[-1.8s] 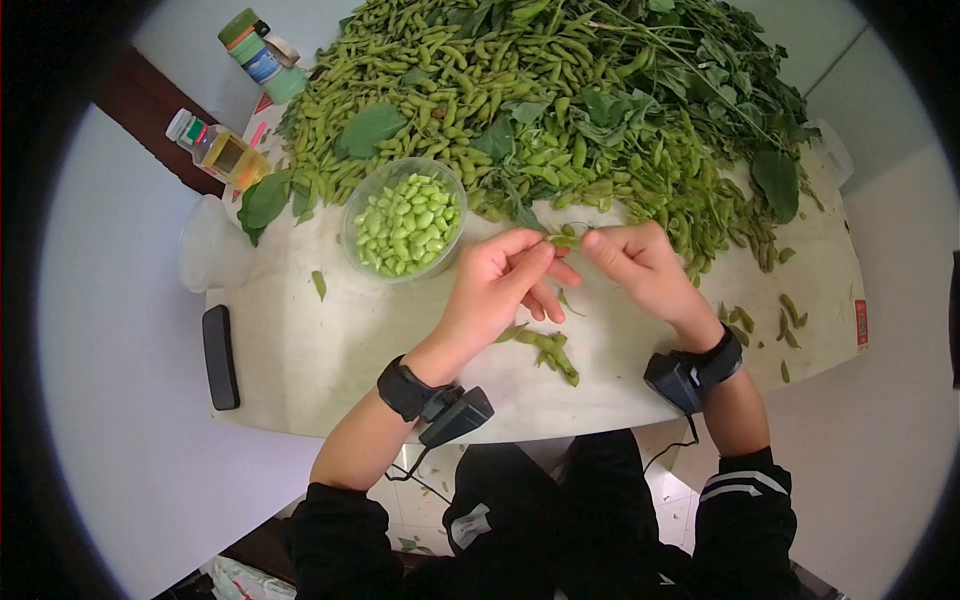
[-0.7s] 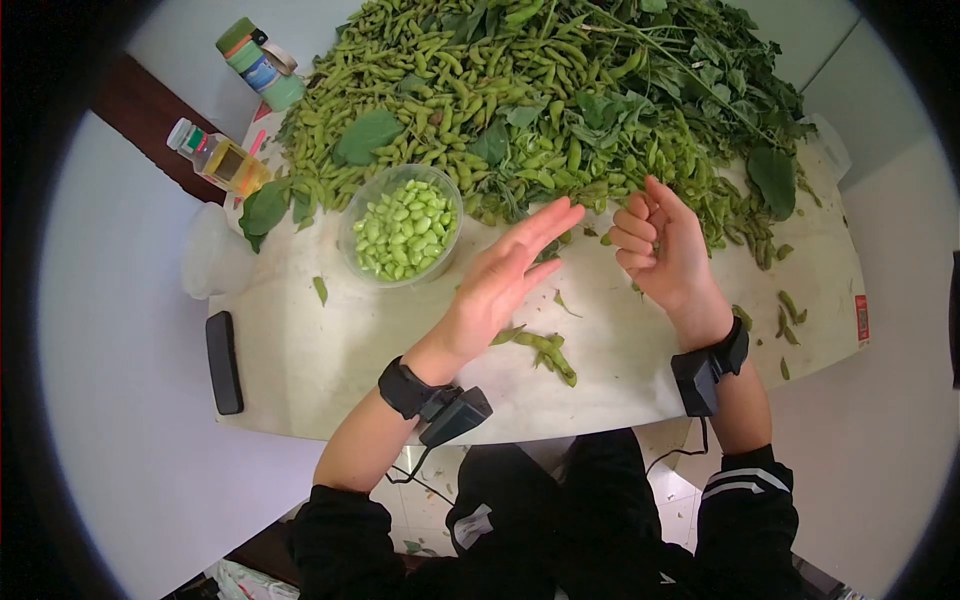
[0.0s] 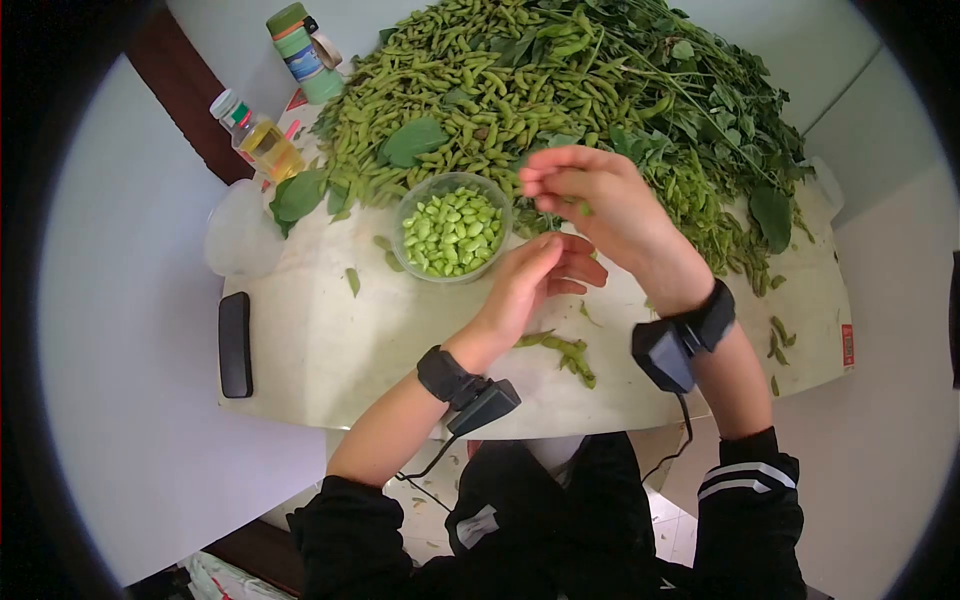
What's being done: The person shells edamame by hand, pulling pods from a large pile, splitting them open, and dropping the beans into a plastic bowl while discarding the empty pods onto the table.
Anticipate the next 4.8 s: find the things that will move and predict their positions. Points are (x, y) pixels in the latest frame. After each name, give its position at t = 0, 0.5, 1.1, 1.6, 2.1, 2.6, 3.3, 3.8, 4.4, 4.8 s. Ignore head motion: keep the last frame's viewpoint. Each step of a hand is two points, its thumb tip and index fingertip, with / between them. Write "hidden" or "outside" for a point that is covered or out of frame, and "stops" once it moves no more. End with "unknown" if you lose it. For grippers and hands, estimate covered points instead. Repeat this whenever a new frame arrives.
green edamame pod: (561, 345) (561, 345) (561, 345) (572, 283) (575, 287) (582, 275) (581, 276) (583, 268) (594, 271) (587, 290)
left hand: (555, 237)/(591, 246) (555, 246)/(579, 253) (548, 235)/(570, 258) (574, 242)/(582, 241) (581, 262)/(578, 258) (580, 257)/(578, 250) (581, 257)/(577, 251) (587, 267)/(586, 257) (584, 275)/(595, 275) (579, 277)/(593, 290)
right hand: (548, 173)/(533, 161) (440, 137)/(416, 142) (576, 335)/(592, 320) (590, 296)/(589, 285) (588, 292)/(587, 278) (606, 263)/(596, 264) (650, 249)/(654, 242) (598, 259)/(602, 291) (607, 238)/(613, 273) (612, 258)/(618, 293)

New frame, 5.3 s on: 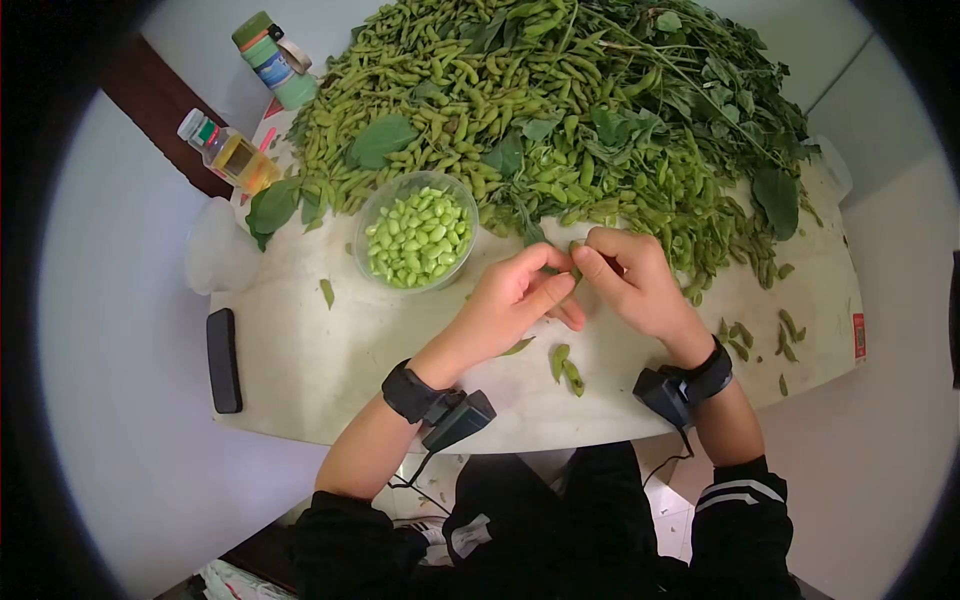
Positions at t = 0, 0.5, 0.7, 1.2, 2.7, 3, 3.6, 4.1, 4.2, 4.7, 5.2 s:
green edamame pod: (574, 274) (544, 262) (552, 260) (572, 257) (574, 261) (577, 272) (569, 265) (562, 280) (566, 281) (564, 288) (564, 268)
left hand: (568, 280)/(577, 276) (539, 243)/(550, 247) (546, 247)/(562, 261) (547, 251)/(562, 271) (564, 282)/(567, 262) (565, 288)/(565, 276) (561, 278)/(560, 254) (563, 292)/(551, 277) (564, 295)/(552, 280) (567, 301)/(554, 284) (554, 280)/(555, 258)
right hand: (579, 256)/(591, 269) (570, 311)/(597, 315) (625, 210)/(638, 227) (587, 267)/(587, 245) (589, 259)/(578, 265) (591, 261)/(577, 271) (589, 268)/(580, 272) (590, 282)/(583, 289) (587, 284)/(585, 292) (587, 282)/(589, 296) (576, 286)/(582, 265)

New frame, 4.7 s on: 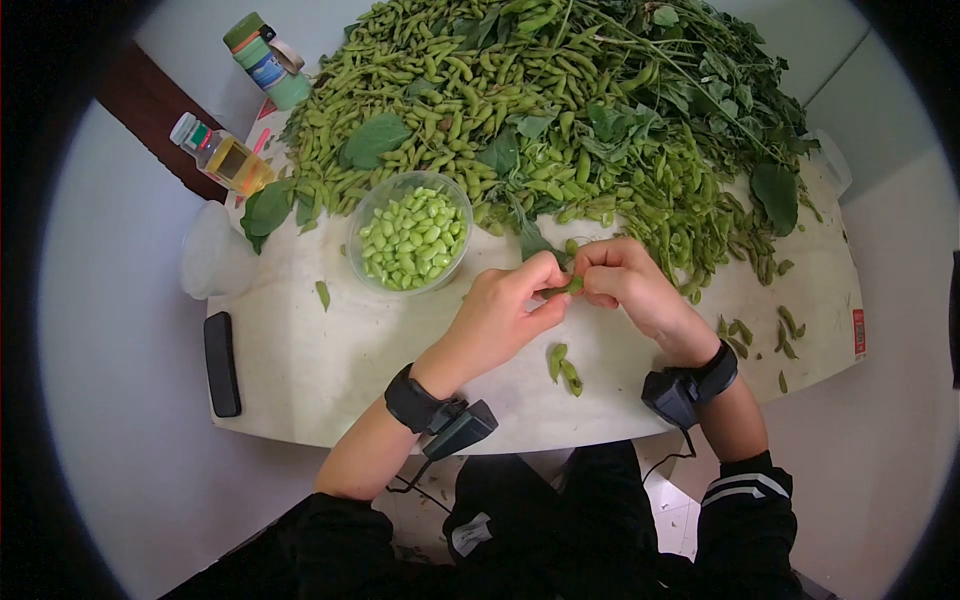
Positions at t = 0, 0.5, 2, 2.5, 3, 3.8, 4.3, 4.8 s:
green edamame pod: (561, 288) (561, 268) (562, 267) (561, 271) (558, 284) (562, 280) (562, 292) (568, 303)
left hand: (564, 301)/(551, 284) (550, 281)/(552, 258) (552, 280)/(556, 254) (551, 277)/(552, 262) (539, 279)/(547, 266) (543, 281)/(555, 269) (530, 287)/(553, 279) (536, 292)/(564, 285)
right hand: (584, 282)/(587, 295) (573, 287)/(578, 265) (590, 277)/(593, 266) (599, 276)/(590, 271) (586, 294)/(580, 287) (596, 285)/(583, 276) (592, 300)/(583, 292) (596, 314)/(589, 312)

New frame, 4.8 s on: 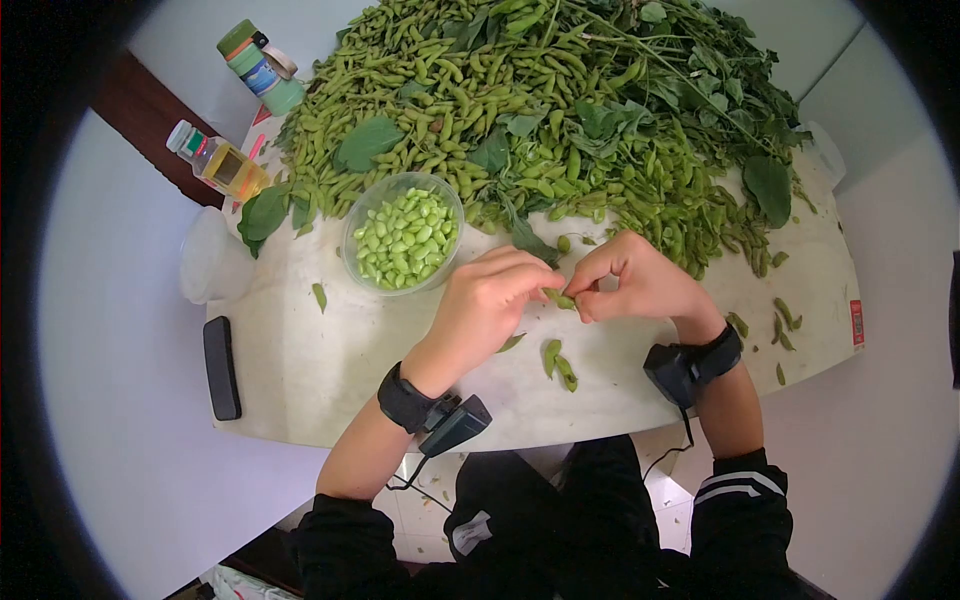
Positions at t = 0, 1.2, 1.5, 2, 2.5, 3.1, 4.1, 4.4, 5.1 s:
green edamame pod: (559, 298) (562, 294) (566, 289) (549, 265) (553, 260) (559, 265) (562, 255) (565, 262) (559, 291)
left hand: (527, 288)/(554, 280) (527, 286)/(540, 282) (539, 280)/(538, 276) (549, 277)/(531, 272) (545, 277)/(525, 270) (549, 281)/(538, 273) (557, 275)/(550, 262) (559, 285)/(553, 277) (555, 296)/(553, 301)
right hand: (587, 309)/(580, 306) (570, 283)/(572, 304) (567, 272)/(570, 294) (558, 264)/(563, 272) (558, 268)/(559, 269) (559, 278)/(567, 274) (574, 236)/(582, 238) (559, 274)/(573, 276) (563, 289)/(580, 294)

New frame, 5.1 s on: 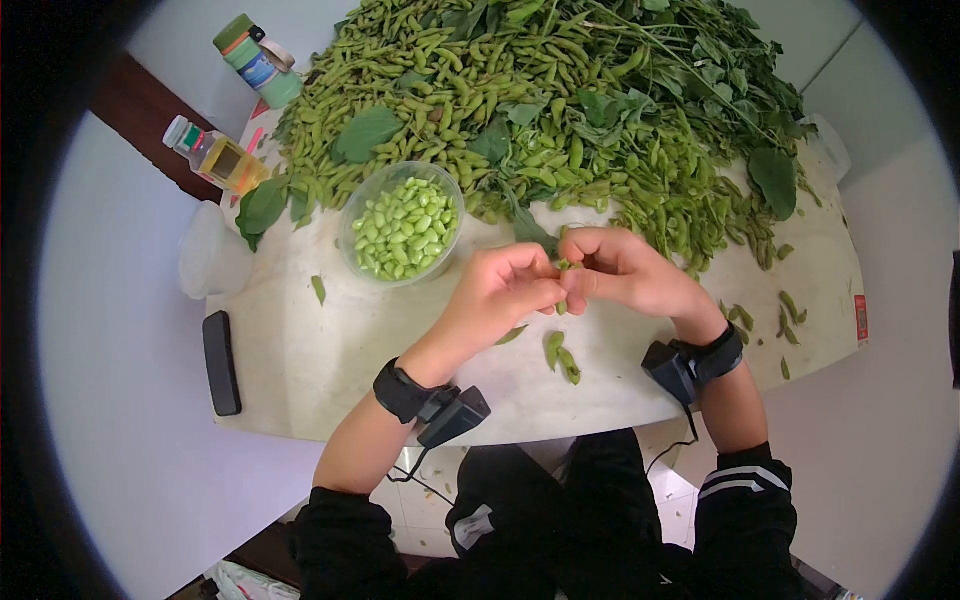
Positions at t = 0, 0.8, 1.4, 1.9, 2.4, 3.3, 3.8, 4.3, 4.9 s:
green edamame pod: (562, 282) (565, 284) (559, 270) (546, 286) (566, 228) (576, 262) (561, 261) (543, 264) (549, 259)
left hand: (558, 287)/(556, 292) (561, 299)/(551, 296) (547, 278)/(548, 271) (551, 291)/(550, 244) (539, 259)/(528, 258) (554, 273)/(559, 300) (539, 269)/(540, 295) (540, 267)/(539, 284) (540, 259)/(550, 284)
right hand: (566, 280)/(584, 285) (577, 284)/(583, 283) (566, 242)/(580, 257) (560, 281)/(565, 277) (574, 242)/(593, 239) (595, 238)/(605, 265) (579, 242)/(586, 266) (567, 270)/(582, 263) (556, 256)/(579, 253)

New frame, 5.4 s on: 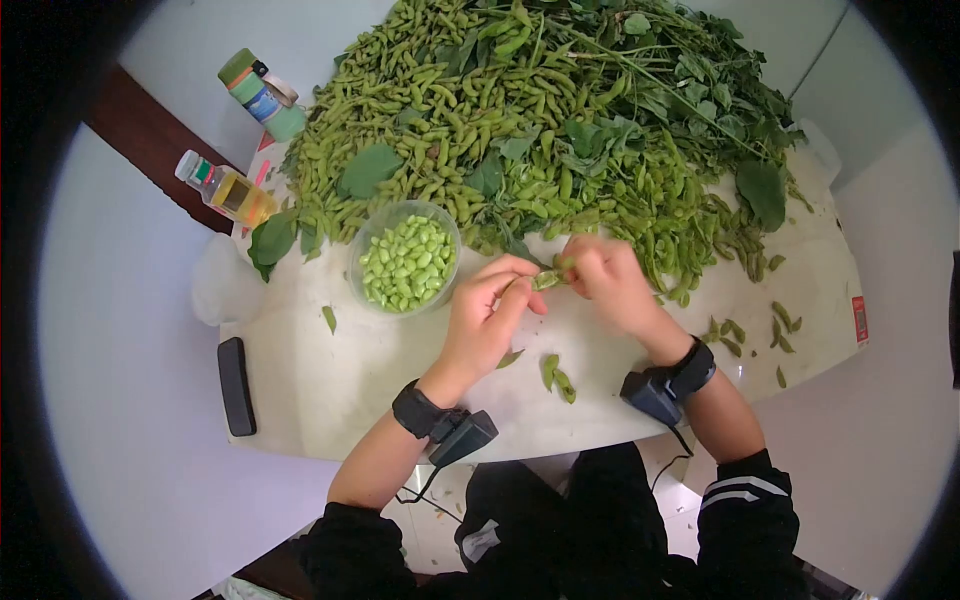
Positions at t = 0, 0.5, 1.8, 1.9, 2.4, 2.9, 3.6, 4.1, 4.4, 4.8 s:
green edamame pod: (547, 279) (540, 280) (558, 288) (552, 282) (538, 340) stops
left hand: (525, 285)/(535, 302) (532, 289)/(534, 290) (537, 285)/(555, 285) (531, 280)/(546, 279) (530, 274)/(533, 294) (539, 286)/(543, 302) (538, 290)/(534, 310) (535, 302)/(531, 303) (534, 293)/(536, 291) (522, 278)/(524, 276)
right hand: (572, 250)/(571, 271) (589, 225)/(584, 270) (578, 283)/(593, 307) (561, 278)/(572, 289) (555, 272)/(566, 273) (541, 286)/(557, 290) (566, 243)/(573, 277) (360, 239)/(381, 241) (382, 227)/(377, 228) (544, 290)/(541, 276)

